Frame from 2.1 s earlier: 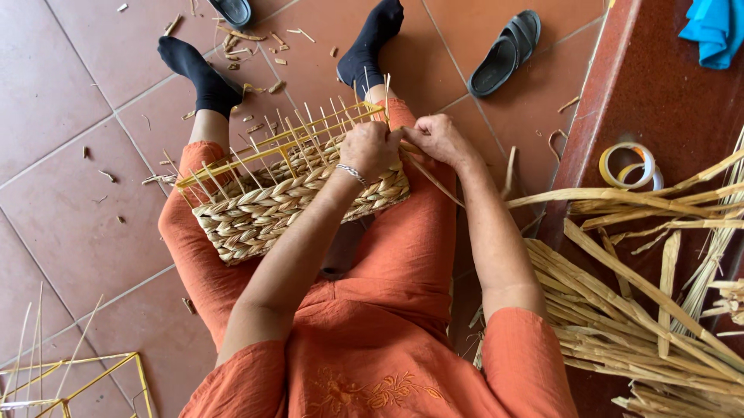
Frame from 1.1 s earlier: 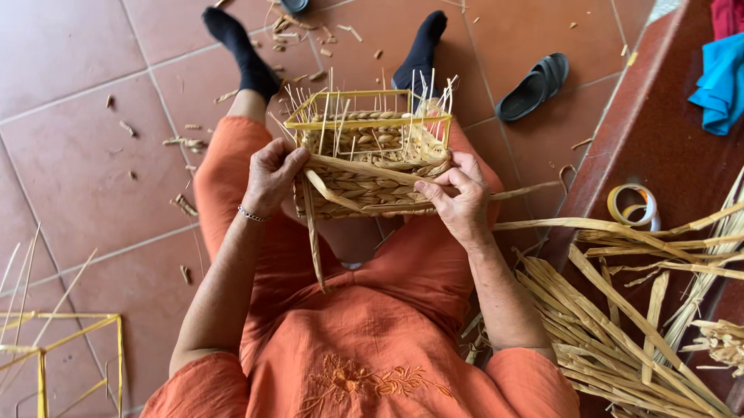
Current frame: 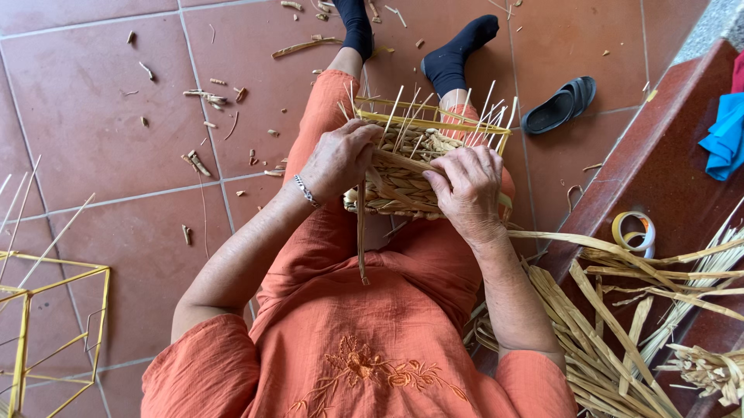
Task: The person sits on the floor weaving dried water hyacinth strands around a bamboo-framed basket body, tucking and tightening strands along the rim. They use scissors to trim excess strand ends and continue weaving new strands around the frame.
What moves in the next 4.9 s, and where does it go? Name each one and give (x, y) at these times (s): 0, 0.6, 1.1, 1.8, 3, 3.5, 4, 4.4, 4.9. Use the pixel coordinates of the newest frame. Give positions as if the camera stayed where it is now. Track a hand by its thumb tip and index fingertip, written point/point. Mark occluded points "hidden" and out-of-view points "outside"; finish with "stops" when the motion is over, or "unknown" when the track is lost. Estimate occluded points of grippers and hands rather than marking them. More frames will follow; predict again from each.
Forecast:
dried water hyacinth strand: (413, 166) (464, 174) (473, 71) (495, 190) (431, 171) (422, 154) (445, 207) (414, 191) (418, 199)
left hand: (373, 146)/(380, 130) (378, 161)/(379, 133) (383, 156)/(384, 138) (378, 164)/(377, 154) (379, 146)/(386, 142) (389, 171)/(403, 123) (395, 166)/(404, 150) (378, 176)/(380, 165) (387, 151)/(388, 119)
right hand: (425, 174)/(436, 169) (397, 179)/(404, 178) (405, 148)/(404, 131) (399, 163)/(411, 148) (429, 179)/(434, 164) (435, 163)/(441, 145) (441, 149)/(446, 139) (401, 163)/(425, 162) (423, 184)/(439, 180)

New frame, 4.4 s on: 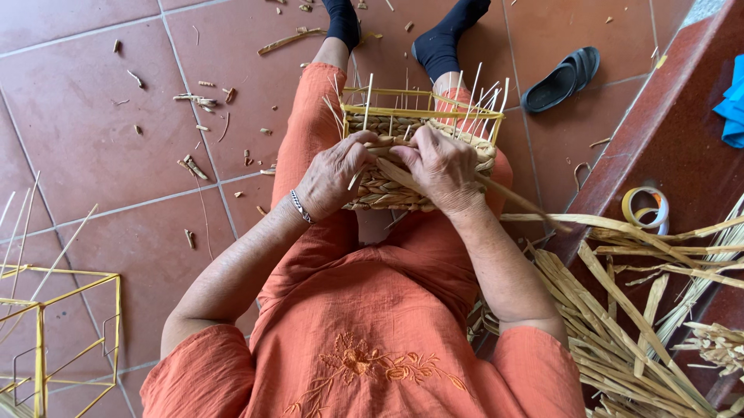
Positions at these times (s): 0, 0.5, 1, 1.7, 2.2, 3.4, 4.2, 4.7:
dried water hyacinth strand: (407, 180) (412, 187) (426, 183) (477, 69) (496, 188) (466, 204) (543, 147) (496, 97)
left hand: (369, 166)/(370, 155) (377, 141)/(375, 106) (376, 156)/(394, 143) (388, 146)/(387, 131) (393, 166)/(393, 158) (404, 154)/(409, 148) (407, 185)/(410, 172) (409, 196)/(419, 174)
right hand: (393, 151)/(418, 148) (416, 172)/(433, 167) (432, 193)/(440, 179) (402, 157)/(404, 150) (415, 157)/(436, 146) (532, 204)/(543, 198) (433, 179)/(441, 156) (428, 169)/(433, 161)

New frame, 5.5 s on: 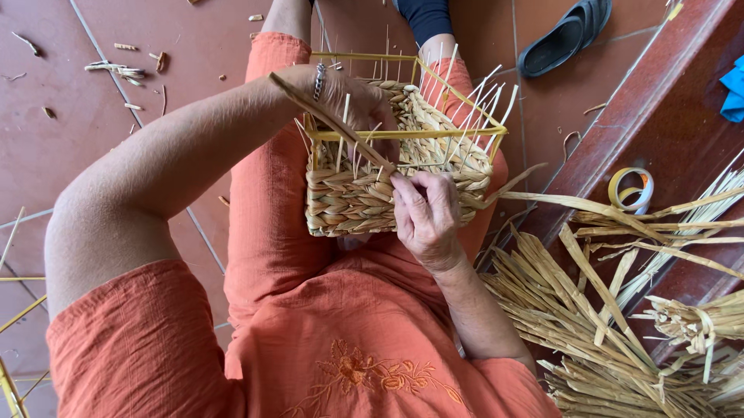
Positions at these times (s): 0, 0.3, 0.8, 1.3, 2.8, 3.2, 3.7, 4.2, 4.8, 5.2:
woven basket with yellow frame: (401, 157) (400, 158) (398, 157) (395, 156) (388, 160) (389, 162) (384, 162) (386, 161) (392, 156) (396, 146)
dried water hyacinth strand: (335, 122) (392, 186) (377, 216) (362, 195) (434, 94) (499, 82) (501, 95) (492, 100) (473, 96) hidden
left hand: (377, 141)/(391, 143) (380, 162)/(393, 165) (370, 161)/(381, 160) (384, 133)/(395, 131) (394, 168)/(397, 165) (405, 162)/(421, 153) (406, 168)/(410, 168) (414, 154)/(419, 160) (372, 86)/(372, 79) (384, 216)/(382, 185)
right hand: (395, 188)/(398, 174) (371, 203)/(390, 170) (390, 201)/(402, 182) (383, 198)/(382, 178) (384, 210)/(390, 200) (428, 193)/(432, 184) (432, 182)/(439, 164) (424, 194)/(437, 167) (424, 176)/(432, 182) (422, 136)/(438, 135)

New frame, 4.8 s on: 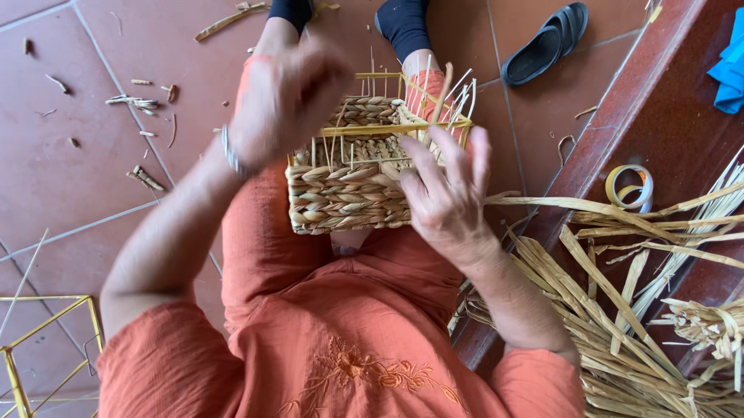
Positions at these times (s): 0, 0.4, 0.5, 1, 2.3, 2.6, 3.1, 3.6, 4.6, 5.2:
woven basket with yellow frame: (372, 157) (380, 150) (378, 154) (370, 148) (372, 153) (367, 149) (368, 144) (365, 135) (369, 114) (333, 129)
dried water hyacinth strand: (443, 95) hidden hidden hidden (421, 159) (461, 185) hidden hidden hidden hidden
left hand: (347, 91)/(346, 85) (362, 210)/(356, 178) (369, 198)/(366, 168) (394, 196)/(408, 172) (372, 154)/(365, 150) (372, 145)/(370, 131) (399, 123)/(394, 110) (382, 94)/(372, 89) (302, 104)/(254, 61) (254, 129)/(225, 99)
right hand: (405, 175)/(412, 179) (403, 140)/(419, 138) (404, 131)/(419, 134) (387, 133)/(390, 125) (469, 165)/(488, 159) (431, 189)/(440, 187) (417, 140)/(427, 136) (417, 123)/(427, 124) (435, 85)/(456, 71) (404, 91)/(412, 79)

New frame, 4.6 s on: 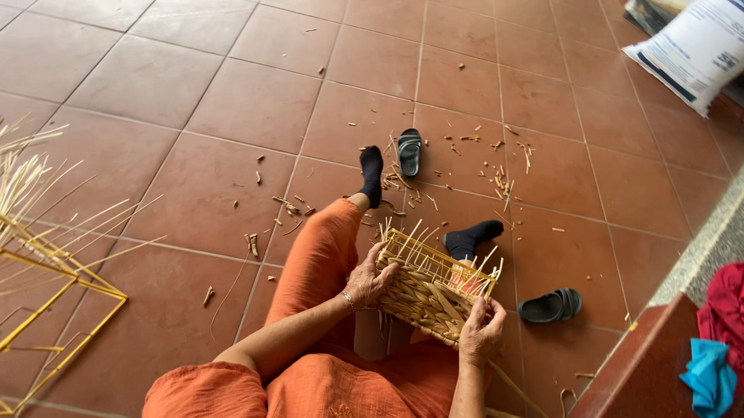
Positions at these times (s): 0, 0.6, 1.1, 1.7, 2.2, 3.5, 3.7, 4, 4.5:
woven basket with yellow frame: (432, 288) (407, 285) (408, 281) (404, 290) (404, 287) (401, 285) (403, 282) (406, 286) (393, 303)
left hand: (401, 260)/(385, 231) (366, 259)/(356, 240) (368, 247)/(365, 231) (363, 260)/(360, 244) (360, 253)/(361, 245) (362, 252)/(361, 250) (365, 249)/(357, 254) (369, 267)/(354, 268) (349, 282)/(341, 281)
right hand: (479, 291)/(493, 293) (460, 285)/(466, 282) (458, 280)/(466, 279) (455, 296)/(462, 295) (455, 297)/(461, 296) (453, 291)/(459, 290) (456, 287)/(463, 285) (460, 300)/(467, 296) (449, 325)/(459, 320)

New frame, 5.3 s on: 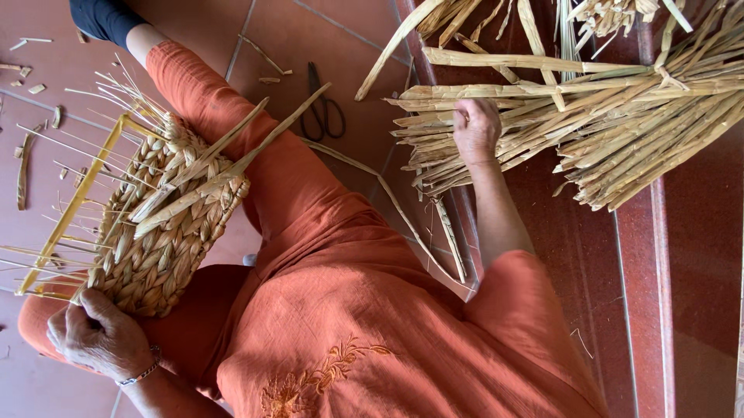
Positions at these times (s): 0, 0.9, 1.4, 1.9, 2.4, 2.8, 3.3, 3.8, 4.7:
woven basket with yellow frame: (145, 215) (146, 209) (150, 195) (119, 177) (125, 172) (126, 171) (128, 166) (132, 163) (137, 165)
long dried water hyacinth strand: hidden (440, 118) (308, 120) (241, 76) (224, 83) (218, 75) (217, 76) (237, 127) (264, 119)
left hand: (90, 305)/(100, 301) (101, 297)/(104, 289) (106, 270)/(115, 278) (156, 213)/(137, 201) (184, 201)/(162, 183) (165, 187)/(140, 168) (170, 174)/(147, 163) (156, 160)/(135, 142) (163, 167)/(148, 156)
right hand: (449, 99)/(450, 99) (416, 134)/(413, 124) (312, 120)/(309, 112) (160, 143)/(157, 132) (151, 162)/(151, 155) (150, 154)/(149, 142) (129, 142)/(121, 134) (160, 144)/(142, 138) (169, 113)/(170, 91)

